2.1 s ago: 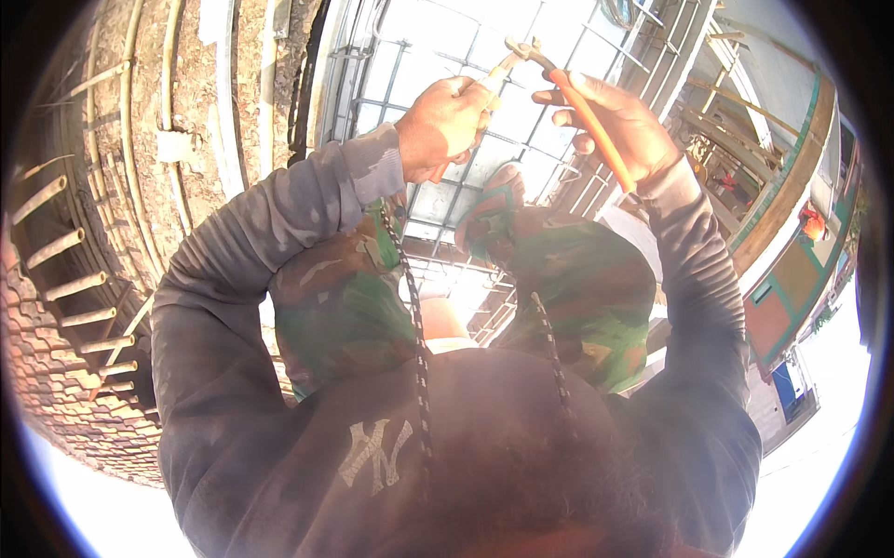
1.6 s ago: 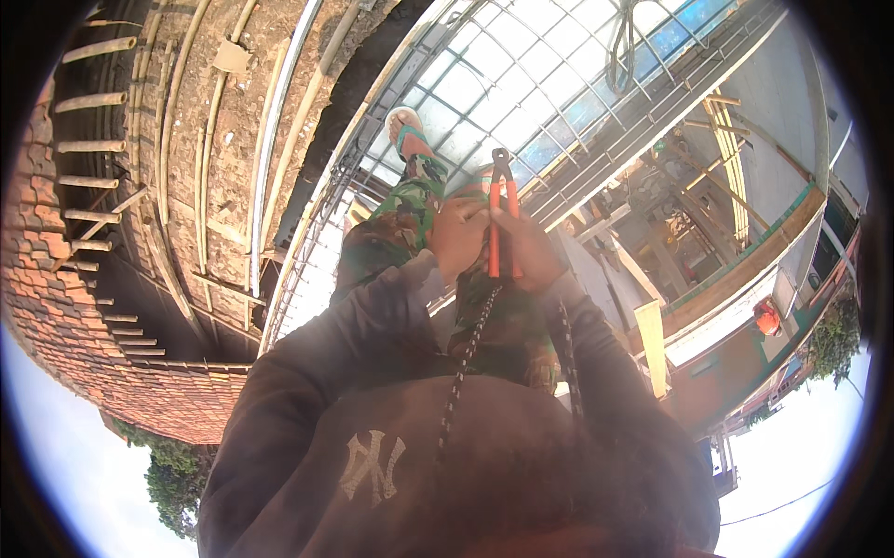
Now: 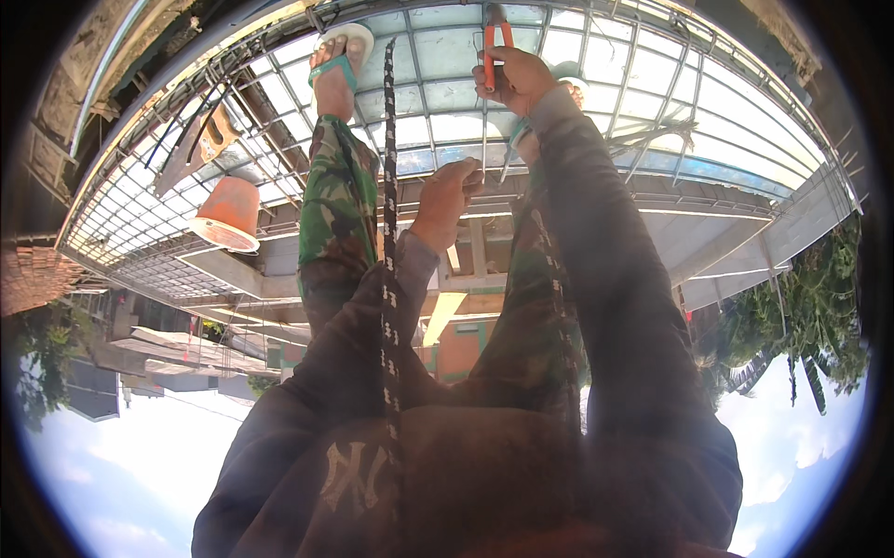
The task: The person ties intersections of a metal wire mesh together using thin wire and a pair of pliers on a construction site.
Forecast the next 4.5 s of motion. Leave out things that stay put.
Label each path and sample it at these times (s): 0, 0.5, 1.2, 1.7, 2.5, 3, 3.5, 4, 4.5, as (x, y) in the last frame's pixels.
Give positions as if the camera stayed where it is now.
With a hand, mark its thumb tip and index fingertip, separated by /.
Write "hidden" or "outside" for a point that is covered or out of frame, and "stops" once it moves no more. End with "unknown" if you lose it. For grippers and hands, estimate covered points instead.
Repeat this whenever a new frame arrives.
orange-handled pliers: (497, 42) (513, 51) (517, 75) (522, 69) (492, 71) (527, 53) (534, 59) (520, 63) (540, 46)
left hand: (468, 162)/(480, 166) (470, 157)/(483, 162) (470, 154)/(484, 159) (473, 152)/(487, 157) (471, 159)/(486, 164) (471, 151)/(488, 157) (469, 149)/(486, 154) (469, 146)/(488, 151) (471, 143)/(491, 148)
right hand: (493, 46)/(489, 56) (505, 61)/(501, 69) (527, 99)/(523, 71) (540, 92)/(524, 53) (502, 70)/(477, 86) (535, 89)/(552, 78) (527, 77)/(559, 90) (517, 88)/(530, 91) (563, 65)/(576, 57)

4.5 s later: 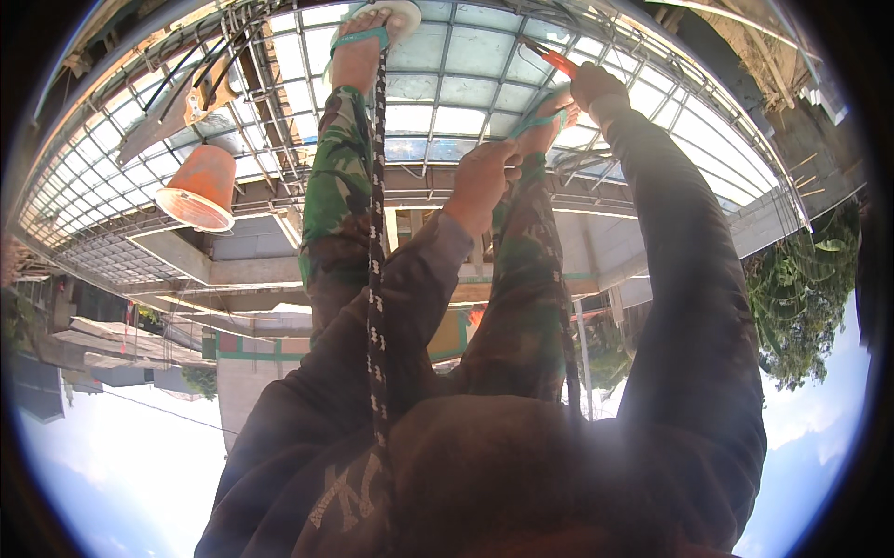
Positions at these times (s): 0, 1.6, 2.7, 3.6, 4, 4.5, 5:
orange-handled pliers: (559, 63) (349, 200) (434, 131) (494, 131) (501, 146) (505, 155) (507, 143)
short piece of thin tie wire: hidden hidden (498, 133) (489, 124) (512, 151) (530, 179) (502, 170)
left hand: (509, 143)/(519, 150) (507, 164)/(497, 155) (533, 154)/(531, 147) (508, 151)/(496, 147) (527, 193)/(506, 175) (517, 218)/(505, 185) (510, 199)/(509, 175)
right hand: (577, 85)/(587, 79) (364, 226)/(355, 220) (445, 187)/(442, 169) (507, 199)/(502, 184) (514, 208)/(504, 185) (508, 218)/(509, 195) (492, 165)/(492, 157)

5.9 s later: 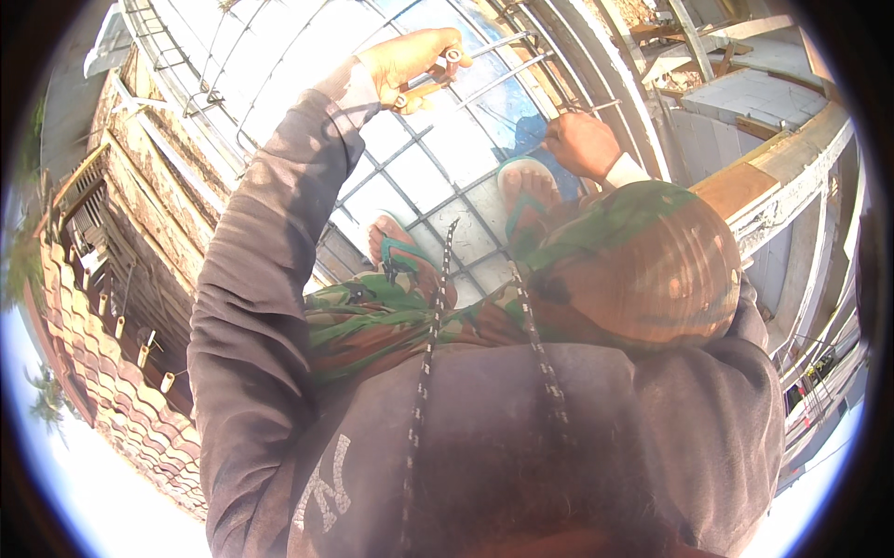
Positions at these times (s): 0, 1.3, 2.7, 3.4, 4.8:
orange-handled pliers: (433, 75) (480, 50) stops
short piece of thin tie wire: (531, 148) (483, 95) (470, 97) (463, 107) (474, 101)
left hand: (462, 52)/(472, 68) (398, 86)/(397, 81) (426, 97)/(425, 98) (445, 114)/(436, 116) (472, 112)/(464, 101)
right hand: (550, 145)/(554, 142) (497, 115)/(494, 103) (508, 109)/(497, 107) (486, 110)/(485, 106) (485, 102)/(481, 112)

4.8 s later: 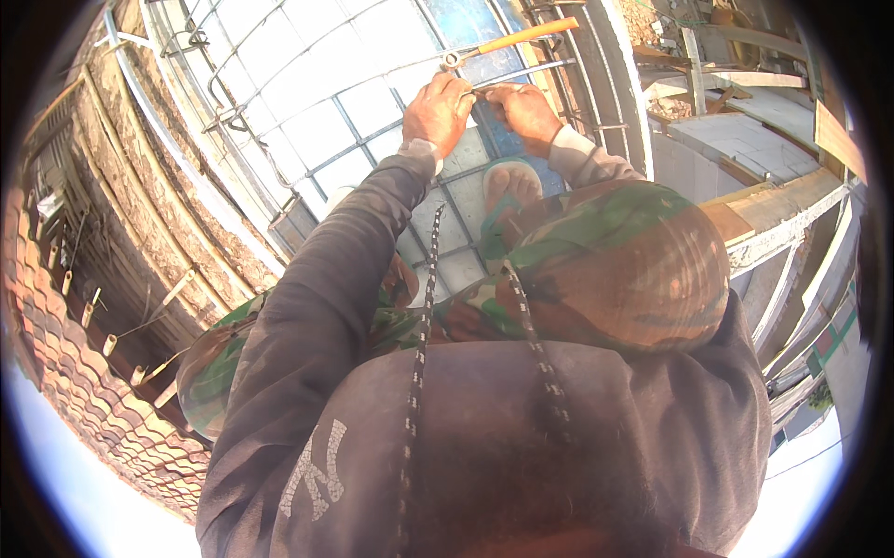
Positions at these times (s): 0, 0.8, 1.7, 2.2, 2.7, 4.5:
orange-handled pliers: (507, 40) (507, 40) (507, 40) (499, 43) (443, 47) (514, 88)
left hand: (473, 101)/(467, 88) (473, 98)/(469, 96) (467, 96)/(467, 91) (466, 98)/(471, 89) (414, 17)/(450, 41) (495, 78)/(526, 91)
right hand: (490, 94)/(482, 104) (494, 113)/(491, 107) (485, 85)/(495, 81) (517, 37)/(511, 25) (514, 25)/(523, 15) (550, 107)/(558, 98)

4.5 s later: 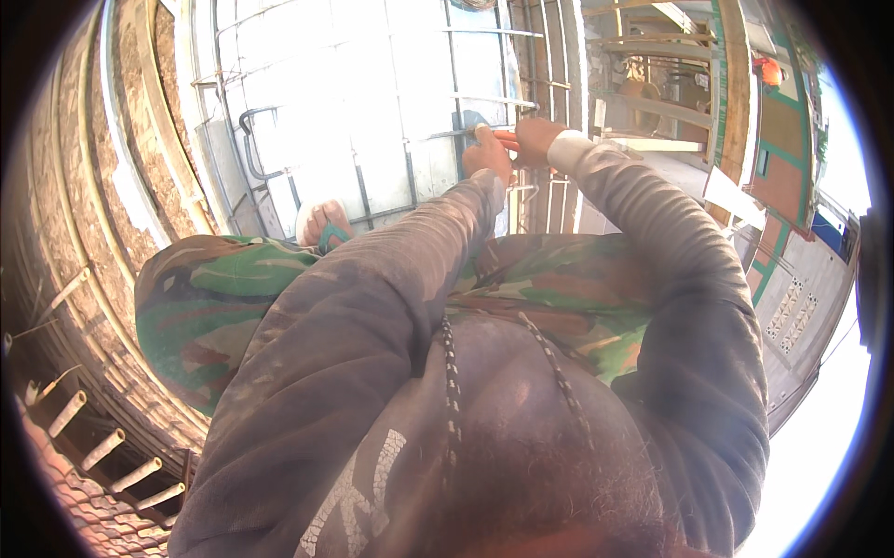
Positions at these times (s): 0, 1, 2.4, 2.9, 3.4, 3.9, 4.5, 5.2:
orange-handled pliers: (506, 139) (525, 150) (516, 162) (568, 94) (457, 188) (443, 201) stops
loose steel rebar rod: (384, 96) (384, 96) (384, 96) (384, 96) (384, 96) (384, 96) (389, 94) (393, 69)
left hand: (481, 127)/(499, 142) (503, 130)/(506, 140) (480, 120)/(482, 130) outside/(549, 15) (445, 74)/(447, 76) (500, 146)/(500, 145) (474, 106)/(466, 93) (427, 75)/(415, 69)
right hand: (526, 160)/(530, 154) (547, 169)/(548, 144) (520, 178)/(533, 181) (569, 100)/(537, 106) (467, 216)/(472, 205) (529, 167)/(529, 161) (512, 157)/(507, 157) (503, 174)/(496, 175)

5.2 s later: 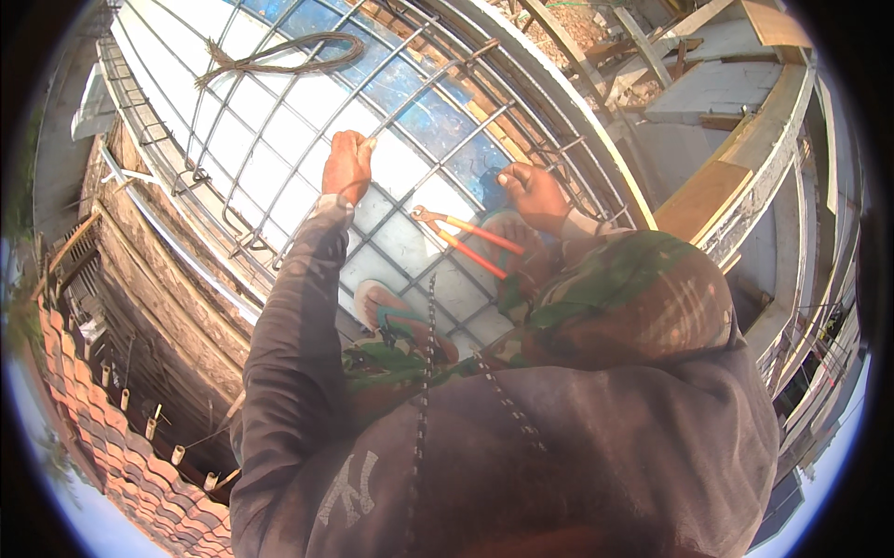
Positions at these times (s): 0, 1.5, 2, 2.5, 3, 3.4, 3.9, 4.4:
orange-handled pliers: (464, 237) (464, 237) (464, 237) (464, 237) (464, 237) (464, 237) (465, 234) (477, 96)
loose steel rebar rod: (360, 146) (337, 167) (342, 164) (337, 160) (354, 142) (353, 130) (353, 140) (348, 136)
left hand: (372, 142)/(362, 144) (384, 123)/(377, 122) (411, 110)/(403, 109) (389, 117)/(383, 117) (386, 120)/(381, 120) (372, 113)/(366, 114) (379, 122)/(369, 117) (473, 118)/(467, 96)
right hand: (504, 178)/(502, 181) (521, 183)/(522, 190) (525, 182)/(526, 188) (526, 185)/(526, 191) (526, 189)/(524, 188) (508, 222)/(508, 215) (499, 236)/(500, 220) (506, 100)/(510, 86)

